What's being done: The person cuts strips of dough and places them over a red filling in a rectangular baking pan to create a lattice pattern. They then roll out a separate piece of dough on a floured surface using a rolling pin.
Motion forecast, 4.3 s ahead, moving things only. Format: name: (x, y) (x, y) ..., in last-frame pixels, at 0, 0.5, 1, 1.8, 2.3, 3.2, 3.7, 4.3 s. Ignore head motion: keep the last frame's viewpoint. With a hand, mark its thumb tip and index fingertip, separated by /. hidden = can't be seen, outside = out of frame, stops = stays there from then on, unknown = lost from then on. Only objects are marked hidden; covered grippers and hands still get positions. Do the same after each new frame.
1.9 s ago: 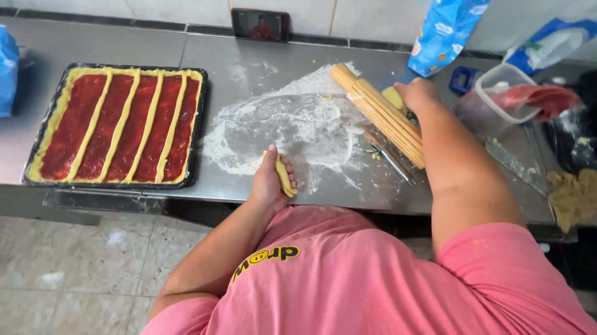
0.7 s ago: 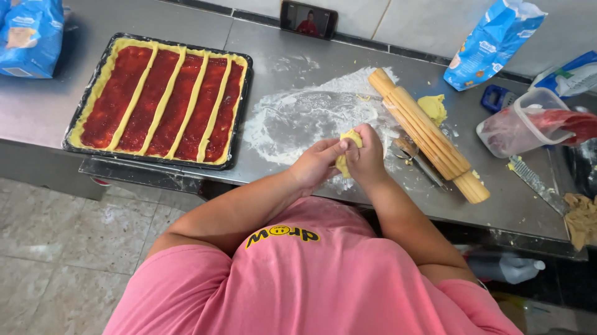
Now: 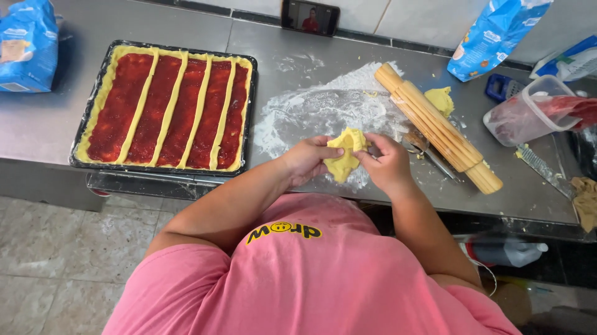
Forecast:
yellow dough piece: (344, 154) (332, 154) (376, 161) (384, 127) (378, 122) (383, 144) (381, 124) (395, 126)
left hand: (344, 148)/(342, 147) (318, 115)/(330, 138) (393, 187)/(392, 128) (376, 134)/(384, 111) (366, 105)/(366, 66) (390, 196)/(404, 128) (384, 130)/(385, 92) (396, 162)/(381, 113)
right hand: (356, 153)/(366, 135) (351, 157)/(356, 139) (406, 129)/(391, 145) (431, 114)/(421, 81) (393, 148)/(375, 104) (422, 119)/(380, 105) (411, 120)/(382, 87) (407, 132)/(383, 82)

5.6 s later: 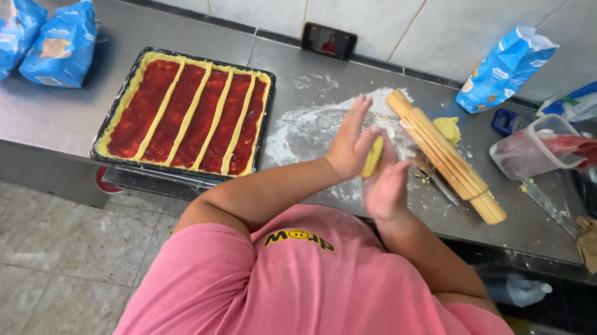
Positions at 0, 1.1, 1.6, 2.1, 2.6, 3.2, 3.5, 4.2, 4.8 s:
yellow dough piece: (372, 156) (381, 145) (391, 162) (430, 181) (432, 189) (353, 168) (339, 134) (336, 138) (340, 155)
left hand: (375, 129)/(371, 99) (374, 127)/(362, 110) (402, 146)/(389, 126) (334, 178)/(302, 141) (368, 154)/(359, 123) (317, 170)/(301, 142) (317, 167)/(299, 139) (313, 164)/(297, 141) (316, 164)/(304, 141)
right hand: (411, 158)/(372, 123) (402, 165)/(375, 139) (414, 141)/(383, 141) (448, 174)/(427, 168) (425, 191)/(434, 172) (337, 215)/(344, 167) (312, 135)/(332, 108) (316, 143)/(329, 116) (342, 184)/(352, 148)

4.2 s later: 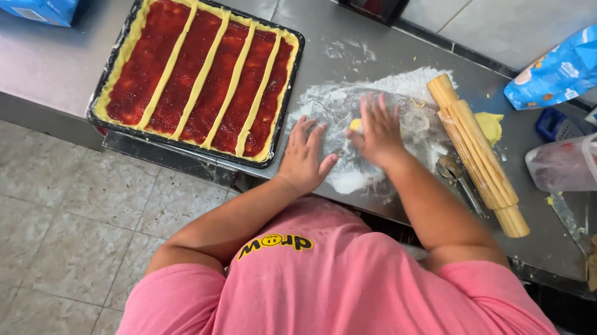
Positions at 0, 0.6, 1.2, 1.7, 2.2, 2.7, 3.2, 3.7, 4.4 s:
yellow dough piece: (368, 127) (370, 150) (382, 124) (378, 140) (380, 154) (378, 130) (378, 143) stops
left hand: (339, 157)/(324, 127) (342, 157)/(333, 128) (408, 143)/(386, 96) (389, 180)/(378, 127) (378, 194)/(370, 145) (396, 173)/(385, 125) (383, 177)/(378, 134) (348, 163)/(349, 116) (331, 147)/(331, 118)
right hand: (344, 131)/(363, 98) (367, 183)/(385, 144) (376, 133)/(389, 101) (369, 175)/(387, 129) (370, 190)/(391, 153) (372, 171)/(384, 127) (365, 182)/(386, 142) (374, 187)/(403, 146) (365, 183)/(383, 140)

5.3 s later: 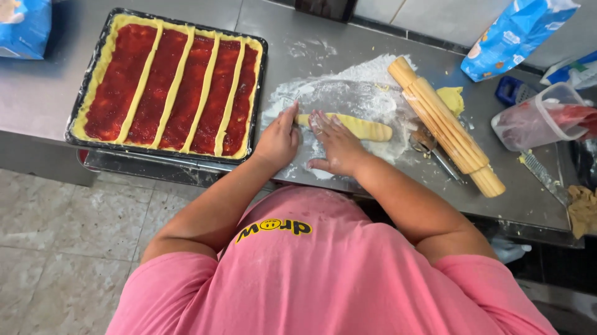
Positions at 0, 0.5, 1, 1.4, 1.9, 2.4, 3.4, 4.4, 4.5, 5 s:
wooden rolling pin: (445, 126) (445, 126) (445, 126) (445, 126) (445, 126) (445, 126) (366, 133) (398, 117) (368, 118) (347, 127)
baking pan with red-filled tart: (170, 86) (170, 86) (170, 86) (170, 86) (170, 86) (170, 86) (170, 86) (149, 65) stops
left hand: (293, 131)/(295, 106) (293, 125)/(292, 105) (302, 132)/(296, 107) (312, 145)/(308, 118) (324, 154)/(311, 117) (333, 159)/(325, 114) (295, 105)/(284, 81) (270, 98)/(253, 75) (283, 100)/(268, 69) (300, 134)/(278, 99)
right hand: (304, 167)/(310, 120) (295, 170)/(299, 124) (308, 157)/(320, 108) (326, 160)/(343, 114) (351, 143)/(373, 105) (389, 133)/(411, 99) (390, 170)/(403, 137) (419, 154)/(436, 124) (398, 151)/(409, 118) (383, 144)/(397, 118)

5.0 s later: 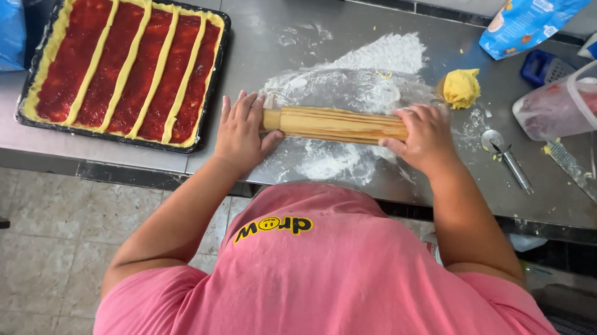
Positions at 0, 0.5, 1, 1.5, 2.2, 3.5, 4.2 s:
yellow dough piece: (339, 131) (339, 131) (339, 131) (339, 131) (339, 131) (339, 131) (347, 118)
wooden rolling pin: (340, 125) (341, 112) (342, 110) (364, 106) (359, 115) (314, 127) (442, 98)
left hand: (286, 137)/(262, 98) (291, 107)/(261, 67) (298, 114)/(268, 67) (302, 115)/(291, 84) (302, 133)/(303, 89) (249, 141)/(247, 113) (303, 106)/(298, 81)
right hand: (380, 141)/(397, 111) (396, 108)/(407, 81) (390, 117)/(409, 81) (411, 135)/(430, 97) (400, 138)/(413, 103) (359, 141)/(367, 107) (448, 148)/(486, 140)

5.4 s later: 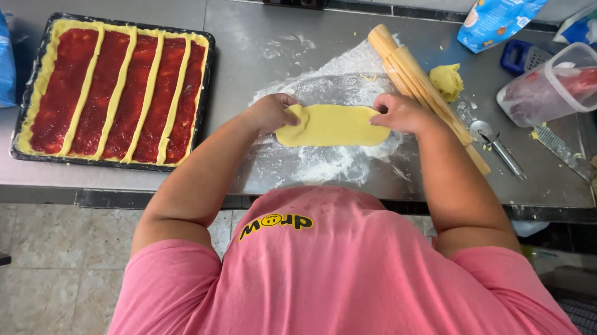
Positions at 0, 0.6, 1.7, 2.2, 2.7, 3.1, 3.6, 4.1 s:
yellow dough piece: (333, 126) (350, 118) (307, 125) (343, 128) (341, 128) (351, 130) stops
metal pizza cutter: (498, 148) (498, 148) (498, 148) (498, 148) (498, 148) (498, 148) (501, 148) (520, 154)
left hand: (298, 123)/(297, 106) (312, 117)/(317, 96) (249, 126)/(246, 108) (287, 122)/(287, 100) (294, 125)/(294, 103) (327, 158)/(322, 116) (401, 183)/(401, 138) (366, 167)/(355, 123)
right hand: (367, 123)/(375, 117) (385, 112)/(385, 90) (352, 110)/(350, 94) (394, 134)/(400, 115) (355, 172)/(364, 128) (472, 133)/(480, 115) (509, 171)/(509, 171) (523, 171)/(526, 171)

